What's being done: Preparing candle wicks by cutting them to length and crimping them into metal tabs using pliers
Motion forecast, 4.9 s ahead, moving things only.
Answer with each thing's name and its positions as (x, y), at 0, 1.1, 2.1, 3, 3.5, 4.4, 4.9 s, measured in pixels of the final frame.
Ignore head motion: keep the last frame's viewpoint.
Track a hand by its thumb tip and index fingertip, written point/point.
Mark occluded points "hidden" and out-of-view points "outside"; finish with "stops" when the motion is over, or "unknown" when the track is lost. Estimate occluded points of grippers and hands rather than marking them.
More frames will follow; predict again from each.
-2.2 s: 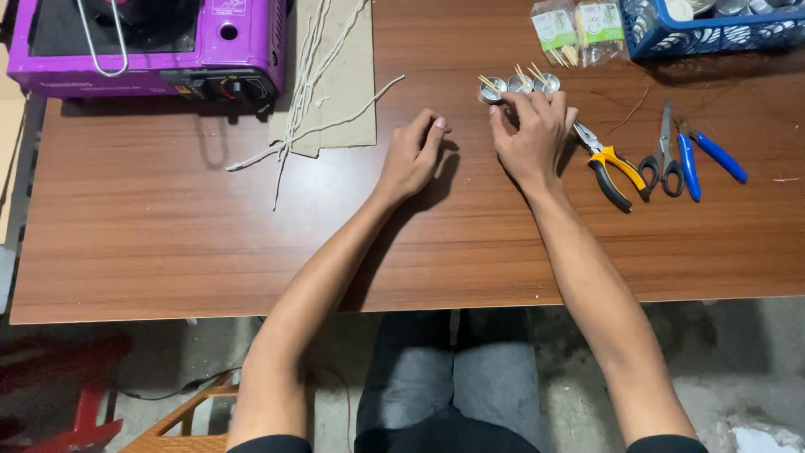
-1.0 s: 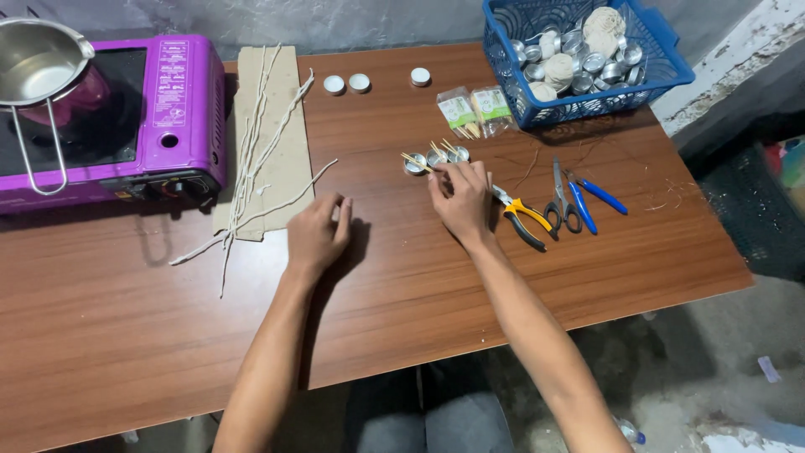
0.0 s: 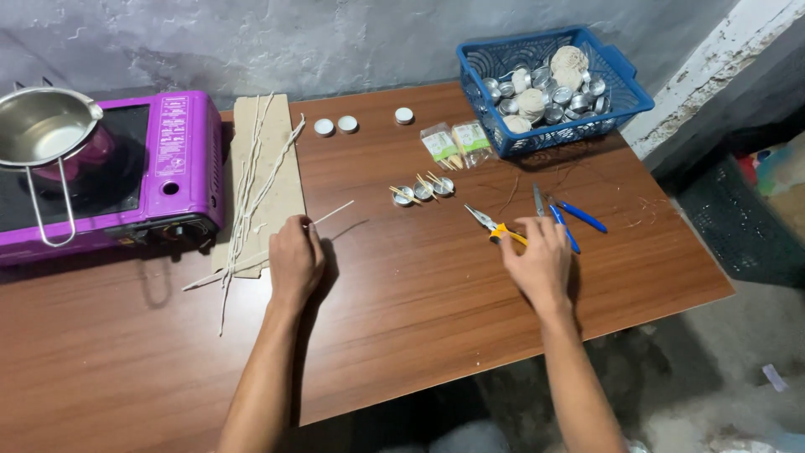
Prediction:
black-handled scissors: (541, 210) (546, 220) (401, 248) (385, 248) stops
long white wick string: (267, 257) (273, 267) (275, 264) (281, 265) stops
left hand: (311, 226)/(308, 222) (324, 232)/(322, 232) (325, 224)/(327, 225) (333, 228)/(334, 229) (339, 231)/(338, 231) (337, 230)/(338, 229) (341, 236)/(341, 233)
right hand: (507, 236)/(516, 224) (541, 243)/(556, 243) (393, 257)/(398, 280) (380, 261)/(391, 275) (373, 253)/(386, 266) (377, 256)/(389, 267) (377, 255)/(389, 273)

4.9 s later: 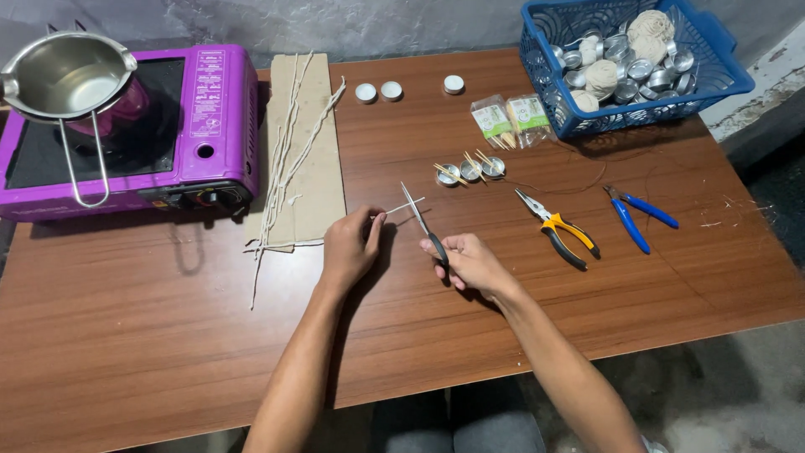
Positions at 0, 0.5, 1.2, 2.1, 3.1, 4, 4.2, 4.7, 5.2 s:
black-handled scissors: (426, 232) (428, 233) (429, 236) (574, 220) (601, 234) (614, 251) stops
long white wick string: (322, 242) (324, 242) (325, 242) (271, 237) (292, 231) stops
short white wick piece: hidden hidden (392, 156) (392, 156) hidden (389, 213) stops
thin copper wire: (596, 179) (596, 179) (596, 179) (596, 179) (596, 179) (572, 198) (588, 186) (628, 158) (623, 159)
left hand: (384, 218)/(383, 215) (387, 220)/(388, 216) (386, 220)/(386, 218) (322, 187)/(320, 173) (365, 133)/(369, 135) (396, 237)/(392, 218) stops
right hand: (422, 243)/(433, 262) (423, 244)/(435, 267) (419, 246)/(434, 266) (575, 252)/(586, 237) (604, 262)/(615, 253) (564, 200)/(564, 196) (568, 199)/(573, 196) (647, 169)/(647, 158) (618, 158)/(619, 155)

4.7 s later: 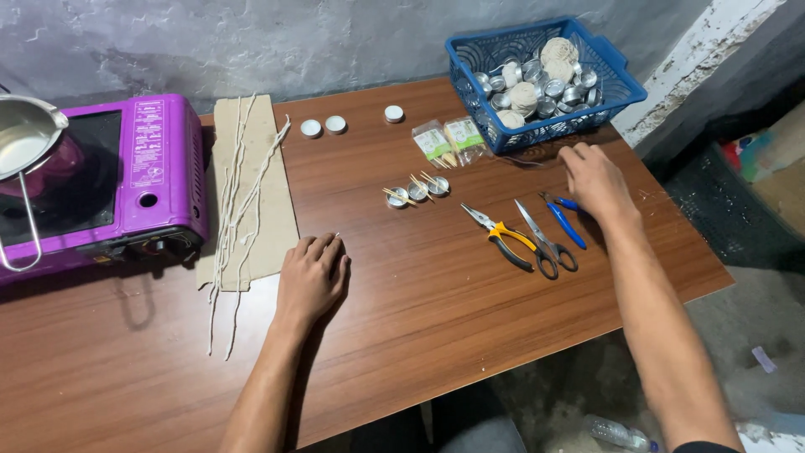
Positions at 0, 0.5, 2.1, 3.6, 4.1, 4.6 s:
thin copper wire: (543, 161) (540, 164) (540, 187) stops
right hand: (567, 169)/(565, 160) (543, 163)/(543, 160) (584, 202)/(587, 177) unknown

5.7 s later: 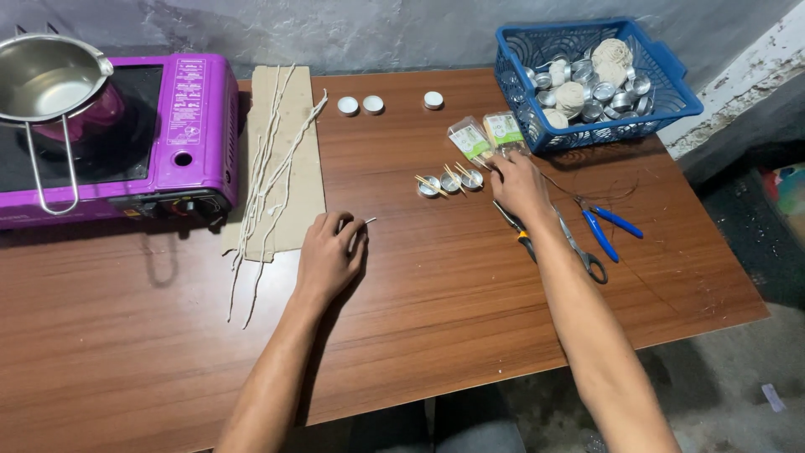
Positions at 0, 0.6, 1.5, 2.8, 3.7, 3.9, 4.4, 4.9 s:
pair of wooden toothpicks: hidden hidden hidden (493, 165) (480, 132) (470, 132) (424, 231) (414, 248)
left hand: (363, 237)/(364, 226) (363, 237)/(364, 226) (364, 236)/(363, 227) (364, 237)/(363, 226) (365, 236)/(365, 227) (364, 235)/(364, 226) (374, 238)/(374, 218) (398, 260)/(404, 252)
right hand: (494, 174)/(489, 165) (483, 170)/(489, 167) (496, 174)/(495, 177) (500, 179)/(511, 177) (476, 142)/(481, 140) (477, 139)/(481, 136) (434, 234)/(435, 230) (425, 247)/(424, 244)

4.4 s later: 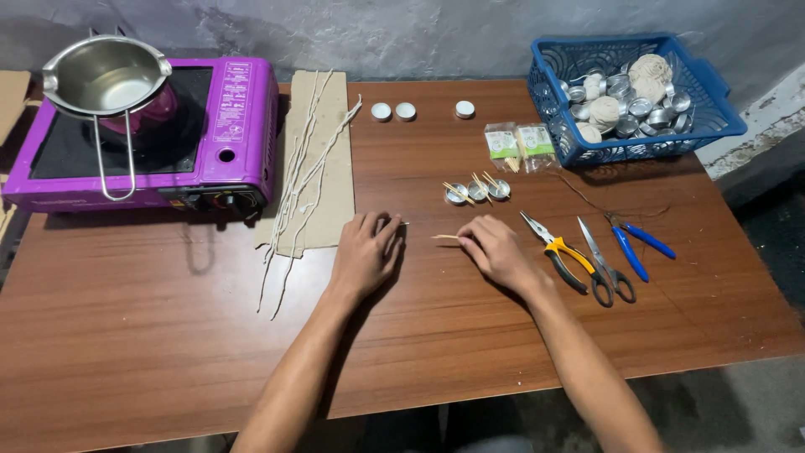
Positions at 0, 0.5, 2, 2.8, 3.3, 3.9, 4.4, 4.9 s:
short white wick piece: (405, 223) (405, 223) (405, 223) (407, 227) (439, 227) (430, 237) (428, 240) (421, 247)
pair of wooden toothpicks: (449, 237) (439, 253) (437, 253) (398, 213) (421, 233) (425, 238) (425, 239) (416, 248)
left hand: (400, 240)/(401, 221) (422, 264)/(429, 256) (424, 258)/(425, 256) (383, 226)/(384, 224) (404, 243)/(406, 244) (406, 247)/(409, 249) (406, 248)/(409, 249) (405, 254)/(408, 255)
right hand: (459, 240)/(460, 236) (450, 253)/(448, 249) (451, 249)/(446, 246) (408, 226)/(413, 223) (443, 226)/(439, 222) (429, 243)/(428, 219) (430, 247)/(425, 223) (430, 250)/(424, 243)

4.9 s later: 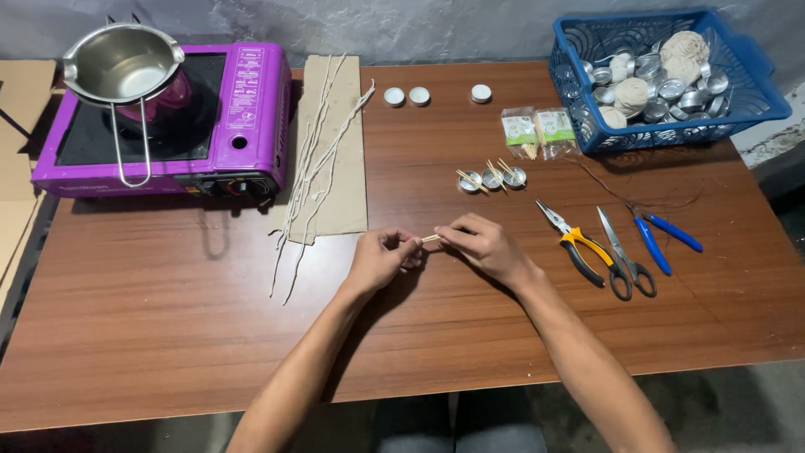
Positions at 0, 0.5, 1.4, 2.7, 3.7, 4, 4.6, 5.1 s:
pair of wooden toothpicks: (429, 238) (431, 242) (442, 241) stops
left hand: (418, 244)/(421, 245) (425, 248)/(429, 248) (437, 253)/(439, 246) (436, 249)/(437, 247) (434, 253)/(437, 255) stops

